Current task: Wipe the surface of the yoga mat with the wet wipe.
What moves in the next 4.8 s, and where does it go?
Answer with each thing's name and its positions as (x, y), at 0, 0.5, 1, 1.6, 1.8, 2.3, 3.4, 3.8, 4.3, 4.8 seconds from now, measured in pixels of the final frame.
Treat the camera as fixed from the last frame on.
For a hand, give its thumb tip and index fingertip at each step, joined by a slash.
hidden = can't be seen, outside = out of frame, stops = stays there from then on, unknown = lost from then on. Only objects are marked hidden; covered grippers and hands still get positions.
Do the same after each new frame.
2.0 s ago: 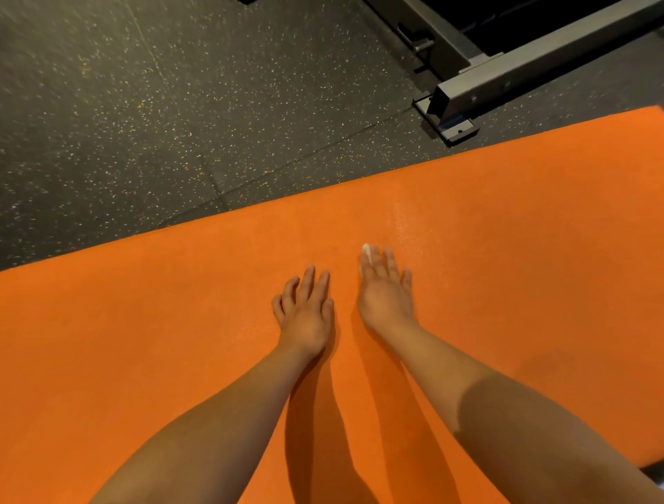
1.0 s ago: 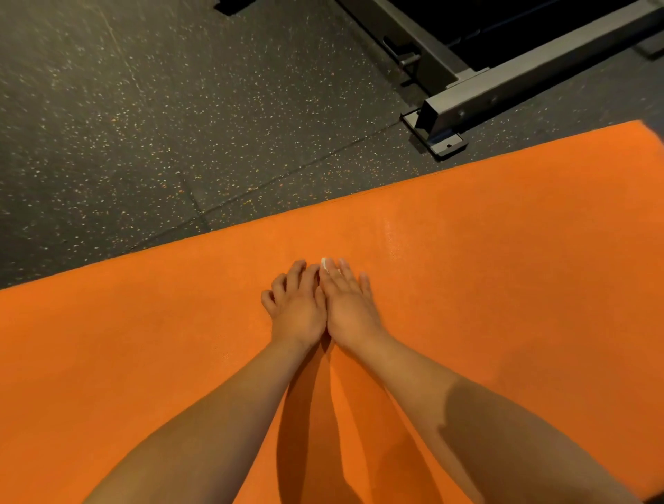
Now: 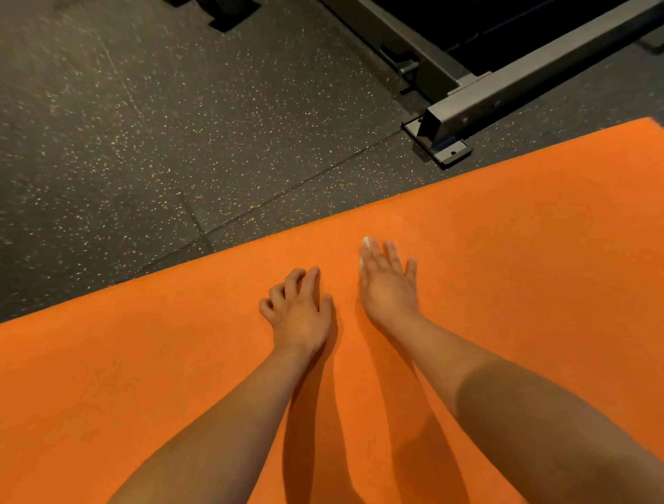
white wet wipe: (366, 244) (368, 229) (336, 215) (318, 260) (318, 304) (351, 450) outside outside outside outside
left hand: (324, 292)/(312, 268) (324, 267)/(311, 246) (326, 264)/(315, 238) (314, 286)/(309, 255) (316, 331)/(308, 300) (350, 487)/(333, 441) outside outside outside outside
right hand: (367, 267)/(366, 241) (365, 260)/(367, 226) (339, 253)/(341, 210) (325, 288)/(316, 258) (327, 334)/(316, 303) (360, 486)/(345, 442) outside outside outside outside

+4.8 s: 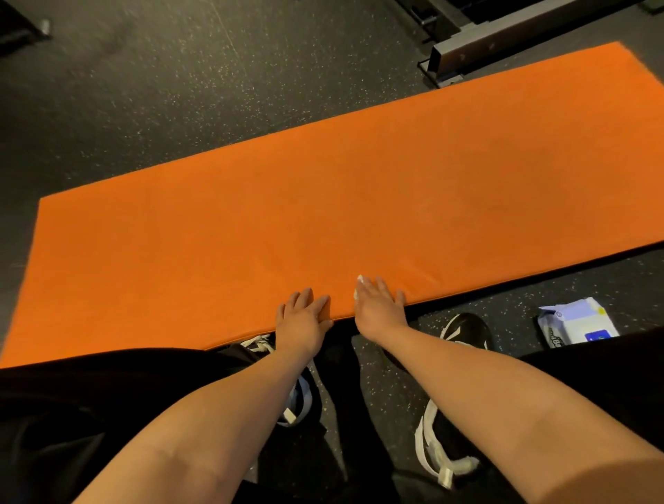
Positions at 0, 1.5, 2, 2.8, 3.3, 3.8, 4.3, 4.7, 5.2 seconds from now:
white wet wipe: (359, 282) (332, 290) (308, 298) (327, 298) (343, 302) (383, 277) (345, 289) (339, 282) (345, 285)
left hand: (330, 316)/(325, 292) (321, 310)/(325, 309) (309, 327)/(306, 308) (305, 320)/(307, 317) (321, 321)/(322, 321) (360, 297)/(362, 298) (352, 313)/(335, 287) (351, 314)/(332, 285) (348, 316)/(334, 291)
right hand: (361, 301)/(360, 277) (341, 312)/(333, 284) (311, 316)/(309, 294) (326, 310)/(327, 292) (339, 311)/(342, 298) (378, 287)/(382, 274) (348, 304)/(345, 285) (341, 301)/(341, 281) (349, 301)/(346, 281)

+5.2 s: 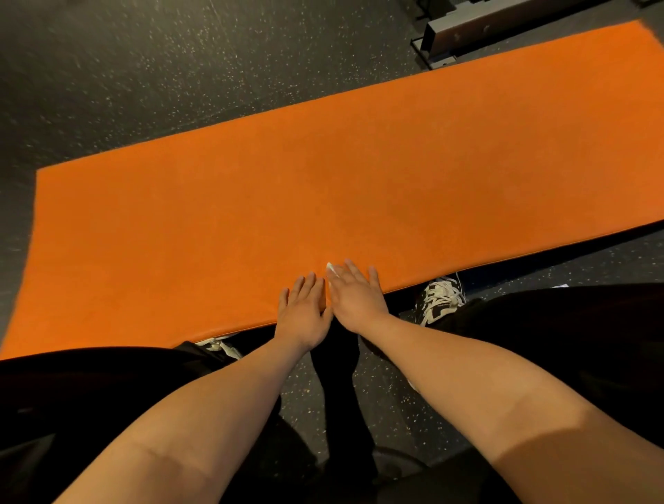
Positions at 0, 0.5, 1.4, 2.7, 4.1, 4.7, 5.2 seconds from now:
white wet wipe: (331, 268) (354, 260) (370, 259) (353, 240) (400, 233) (338, 243) (330, 226)
left hand: (333, 299)/(319, 274) (330, 300)/(320, 275) (328, 299)/(322, 276) (333, 268)/(335, 256) (345, 273)/(341, 257) (336, 260)/(334, 246) (320, 251)/(319, 237)
right hand: (334, 284)/(332, 264) (354, 279)/(355, 258) (365, 279)/(370, 258) (356, 258)/(355, 239) (386, 252)/(399, 234) (339, 260)/(336, 243) (332, 241)/(333, 224)

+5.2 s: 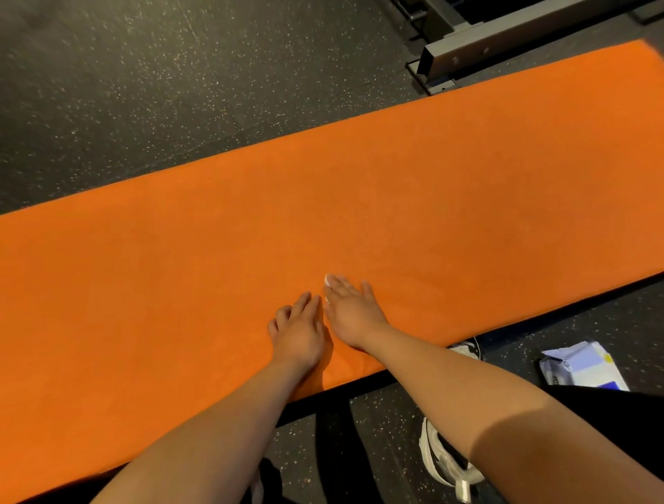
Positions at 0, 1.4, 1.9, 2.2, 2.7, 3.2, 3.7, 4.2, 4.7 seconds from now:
white wet wipe: (328, 281) (373, 319) (362, 330) (355, 327) (352, 341) (352, 348) (350, 341) (353, 345) (350, 340)
left hand: (318, 313)/(316, 293) (345, 359)/(342, 334) (348, 337)/(361, 341) (350, 331)/(359, 336) (329, 339)/(341, 342) (341, 346)/(341, 337) (336, 362)/(341, 324) (337, 349)/(345, 328) (341, 365)/(342, 313)
right hand: (330, 299)/(331, 276) (377, 345)/(373, 314) (361, 345)/(358, 310) (356, 344)/(352, 308) (362, 335)/(360, 330) (369, 337)/(362, 327) (365, 351)/(357, 327) (369, 357)/(354, 320) (373, 358)/(354, 334)

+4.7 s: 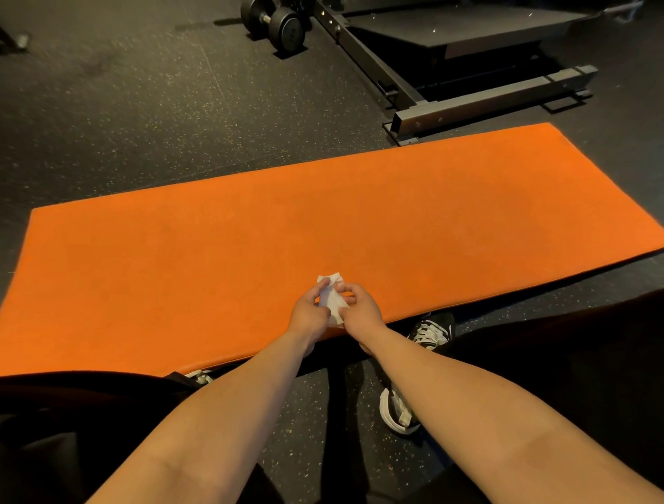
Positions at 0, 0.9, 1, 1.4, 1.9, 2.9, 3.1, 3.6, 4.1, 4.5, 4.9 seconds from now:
white wet wipe: (332, 298) (333, 305) (333, 305) (332, 305) (333, 284) (343, 296) (345, 293) (342, 281) (333, 285) (333, 293) (336, 290)
left hand: (324, 316)/(327, 280) (323, 313)/(325, 285) (325, 313)/(325, 283) (317, 309)/(323, 290) (322, 292)/(323, 293) (319, 295)/(331, 290) (319, 296)/(331, 293) (335, 297)/(341, 293) (319, 289)/(320, 287) (327, 288)/(320, 281) (330, 309)/(332, 287)
right hand: (348, 312)/(335, 293) (350, 312)/(337, 286) (343, 313)/(335, 281) (348, 313)/(335, 286) (350, 300)/(347, 276) (354, 289)/(355, 273) (349, 290)/(355, 269) (349, 281)/(346, 271) (346, 292)/(335, 281) (343, 295)/(341, 279) (343, 301)/(342, 288)

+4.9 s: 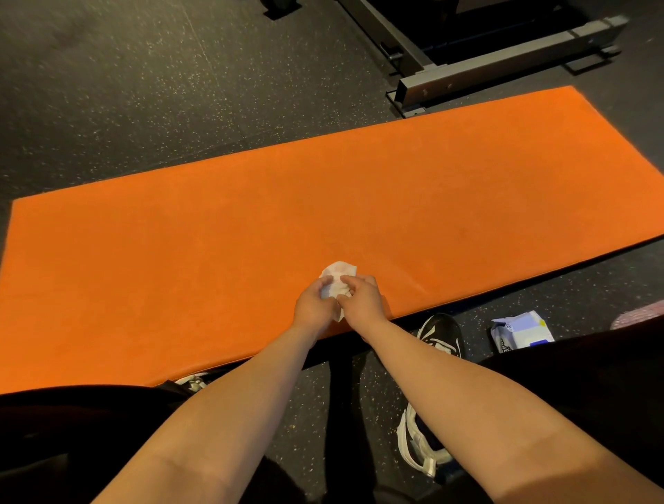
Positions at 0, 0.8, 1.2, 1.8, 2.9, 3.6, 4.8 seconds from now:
white wet wipe: (337, 283) (335, 283) (344, 260) (346, 255) (328, 237) stops
left hand: (331, 304)/(333, 279) (330, 274)/(333, 273) (322, 273)/(320, 257) (319, 275)/(316, 256) (315, 257)/(315, 247) stops
right hand: (345, 295)/(344, 280) (343, 276)/(333, 278) (354, 272)/(351, 247) (344, 268)/(347, 244) (329, 247)/(326, 231) (320, 254)/(321, 237) (334, 253)/(328, 233)

